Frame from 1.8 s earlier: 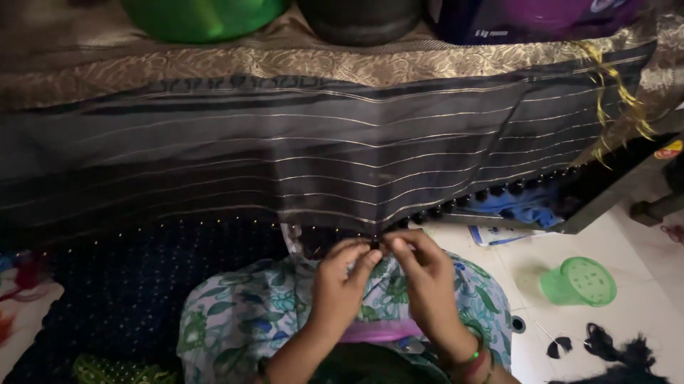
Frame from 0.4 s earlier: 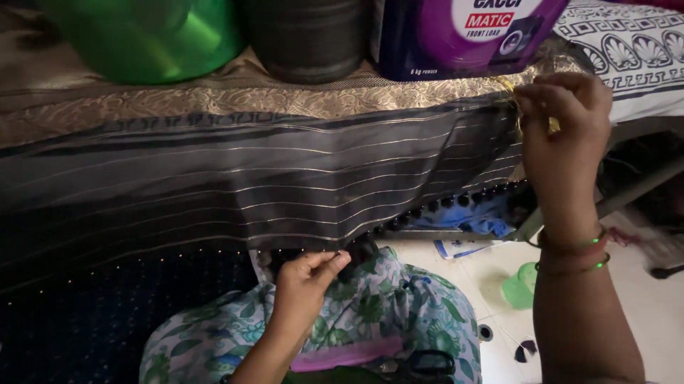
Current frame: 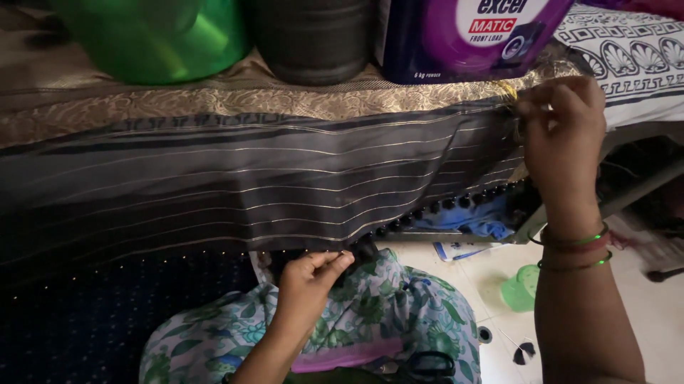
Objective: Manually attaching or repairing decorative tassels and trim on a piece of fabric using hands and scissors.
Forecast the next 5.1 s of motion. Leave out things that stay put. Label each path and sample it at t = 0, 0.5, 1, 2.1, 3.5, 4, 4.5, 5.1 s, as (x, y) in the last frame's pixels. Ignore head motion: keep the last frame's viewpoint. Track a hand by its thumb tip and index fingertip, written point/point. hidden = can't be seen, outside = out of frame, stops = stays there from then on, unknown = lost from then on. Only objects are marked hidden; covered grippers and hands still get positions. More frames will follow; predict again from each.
gold thread strand: hidden (517, 104) hidden hidden hidden (306, 249) (305, 291) hidden
black saree with gold stripes: (310, 181) (313, 183) (312, 180) (288, 172) (290, 180) (279, 176) (287, 170) (287, 172)
left hand: (347, 259)/(348, 256) (347, 260)/(352, 258) (351, 262)/(357, 263) (330, 258)/(338, 256) (330, 272)/(332, 269) (307, 264)/(307, 256) (315, 269)/(319, 265) (310, 274)/(306, 265)
right hand: (522, 107)/(528, 105) (530, 112)/(526, 109) (379, 281)/(363, 268) (328, 305)/(302, 264) (332, 263)/(310, 258) (307, 239)/(298, 239) (324, 268)/(317, 246) (312, 269)/(296, 266)

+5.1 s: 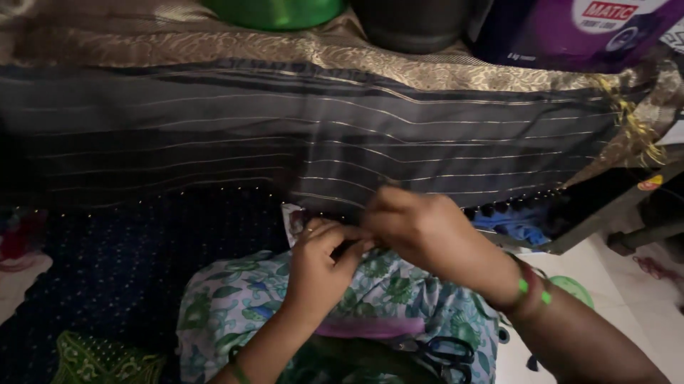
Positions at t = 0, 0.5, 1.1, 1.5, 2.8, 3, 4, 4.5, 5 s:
gold thread strand: hidden hidden hidden hidden (377, 226) (383, 239) (383, 243) (383, 239) (385, 235)
left hand: (368, 245)/(364, 235) (366, 245)/(368, 241) (363, 241)/(359, 234) (367, 240)/(366, 234) (378, 246)/(374, 241) (380, 247)/(379, 240) (376, 245)/(376, 243) (386, 258)/(386, 249) (367, 244)/(375, 226)
right hand: (379, 237)/(366, 231) (379, 240)/(374, 225) (368, 225)/(355, 216) (384, 226)/(382, 215) (383, 235)/(383, 232) (395, 246)/(392, 239) (391, 245)/(387, 234) (392, 239)/(393, 237) (394, 242)/(394, 237)

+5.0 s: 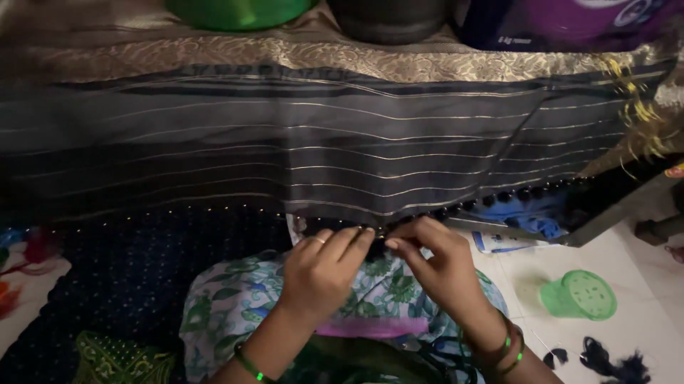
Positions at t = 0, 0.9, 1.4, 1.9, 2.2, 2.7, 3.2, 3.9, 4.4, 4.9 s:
black-handled scissors: (432, 350) (432, 350) (432, 350) (432, 350) (432, 350) (432, 350) (432, 350) (432, 350) (442, 358) (448, 363)
gold thread strand: (382, 237) (374, 223) (373, 227) (367, 227) (365, 222) (379, 239) (383, 244) (377, 242) (369, 237) (366, 212)
left hand: (361, 247)/(369, 228) (374, 235)/(371, 238) (375, 240)/(374, 239) (365, 239)/(362, 238) (364, 239)/(359, 236) (373, 242)/(369, 240) (379, 248)/(375, 244) (359, 228)/(356, 230) (369, 251)/(366, 250) (369, 224)/(366, 221)
right hand: (392, 244)/(391, 238) (400, 245)/(390, 229) (386, 238)/(383, 219) (381, 236)/(380, 205) (382, 245)/(370, 230) (392, 245)/(388, 232) (395, 251)/(393, 244) (398, 246)/(405, 248) (398, 302)/(394, 295) outside/(463, 362)

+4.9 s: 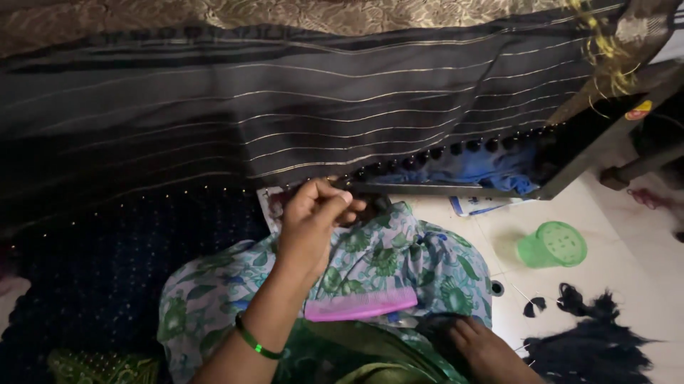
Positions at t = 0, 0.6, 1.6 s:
black-handled scissors: (438, 329) (422, 272) (443, 214)
left hand: (346, 198)/(343, 195) (327, 202)/(324, 204) (345, 191)/(353, 190)
right hand: (467, 351)/(452, 326) (451, 329)/(458, 320) (466, 270)/(480, 239)

